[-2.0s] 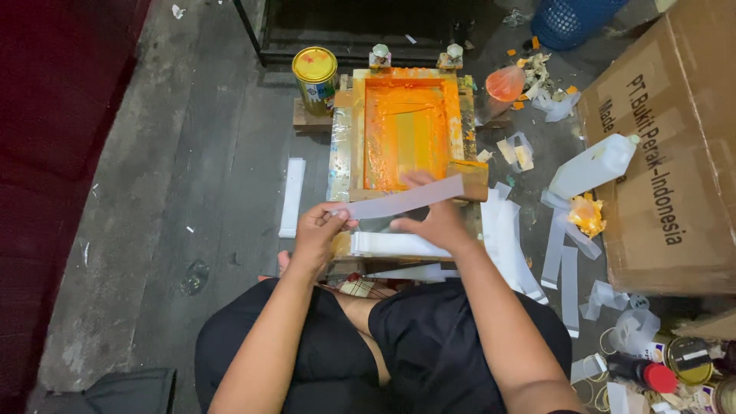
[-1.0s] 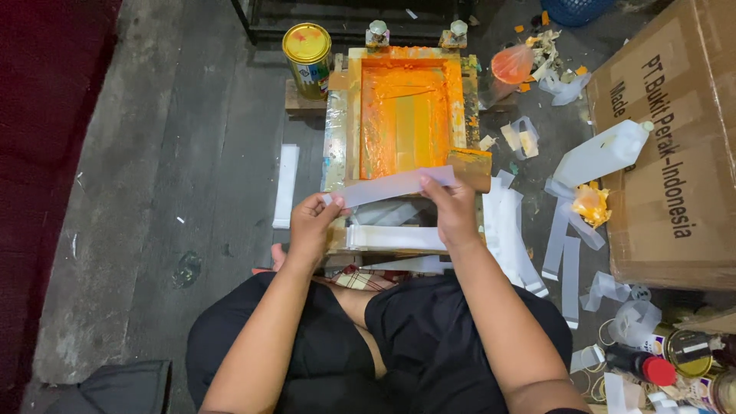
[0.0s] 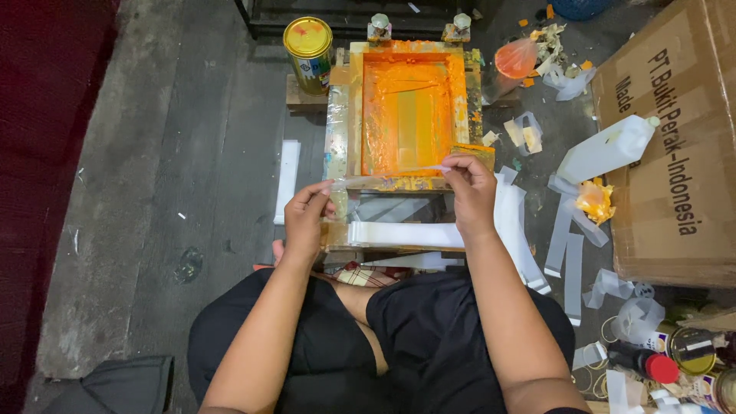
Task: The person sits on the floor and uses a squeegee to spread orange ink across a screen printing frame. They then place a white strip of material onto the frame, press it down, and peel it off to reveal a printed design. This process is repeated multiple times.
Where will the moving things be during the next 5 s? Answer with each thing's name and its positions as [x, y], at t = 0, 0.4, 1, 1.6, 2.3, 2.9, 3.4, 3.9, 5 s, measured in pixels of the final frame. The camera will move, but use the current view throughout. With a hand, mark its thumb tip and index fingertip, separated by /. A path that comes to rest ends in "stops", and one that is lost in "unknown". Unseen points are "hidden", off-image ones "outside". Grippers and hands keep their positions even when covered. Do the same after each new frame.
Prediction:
translucent white strip: [386, 177] [390, 174] [384, 179] [389, 182] [391, 183] [410, 202] [431, 211] [413, 205] [347, 197]
left hand: [327, 191]/[329, 181] [326, 190]/[328, 180] [330, 192]/[325, 180] [335, 194]/[330, 184] [336, 193]/[330, 186] [355, 208]/[351, 196] [376, 225]/[376, 212] [354, 197]/[353, 205] [281, 182]/[290, 201]
right hand: [445, 168]/[446, 163] [445, 170]/[444, 165] [453, 177]/[441, 168] [437, 178]/[430, 151] [439, 189]/[417, 160] [388, 208]/[381, 185] [378, 216]/[371, 200] [383, 204]/[377, 191] [397, 194]/[392, 180]

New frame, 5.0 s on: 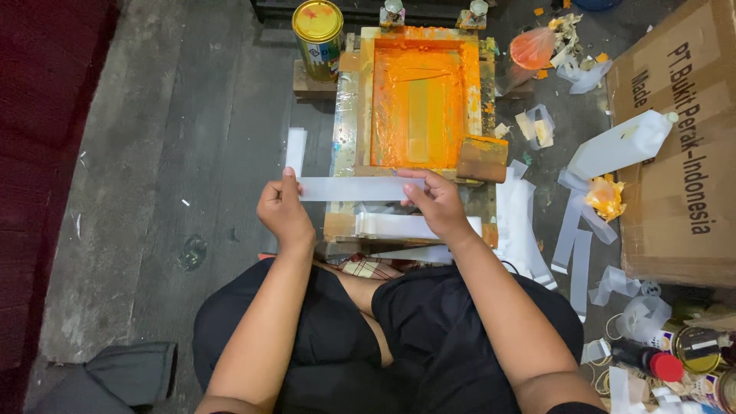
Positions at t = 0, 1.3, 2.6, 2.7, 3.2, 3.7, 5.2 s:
translucent white strip: [357, 189] [348, 200] [372, 177] [373, 177] [364, 173] [286, 157] [278, 164]
left hand: [289, 172]/[297, 192] [381, 210]/[378, 191] [321, 169]/[335, 166] [317, 169]/[333, 165] [304, 177]/[302, 173] [264, 219]/[266, 201] [270, 200]/[272, 199]
right hand: [408, 187]/[403, 172] [383, 208]/[375, 188] [426, 186]/[420, 166] [426, 187]/[421, 165] [430, 171]/[433, 153] [308, 82]/[309, 75] [290, 130]/[286, 126]

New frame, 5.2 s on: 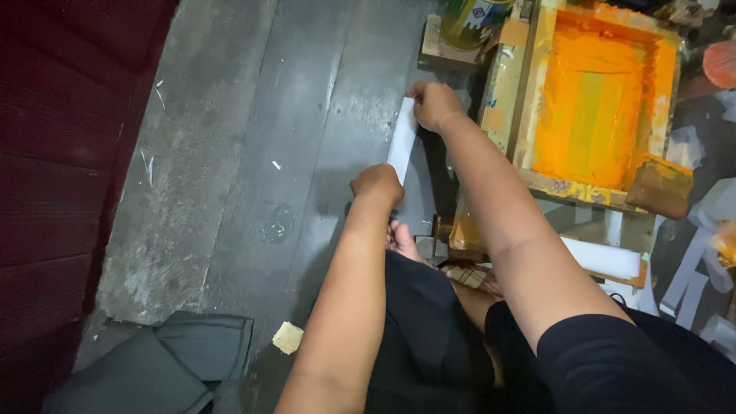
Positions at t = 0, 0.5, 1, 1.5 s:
left hand: [391, 187]/[386, 184] [420, 208]/[409, 178] [423, 208]/[405, 186] [426, 202]/[413, 162]
right hand: [417, 105]/[410, 98] [405, 113]/[399, 92] [406, 114]/[400, 102] [416, 96]/[415, 70]

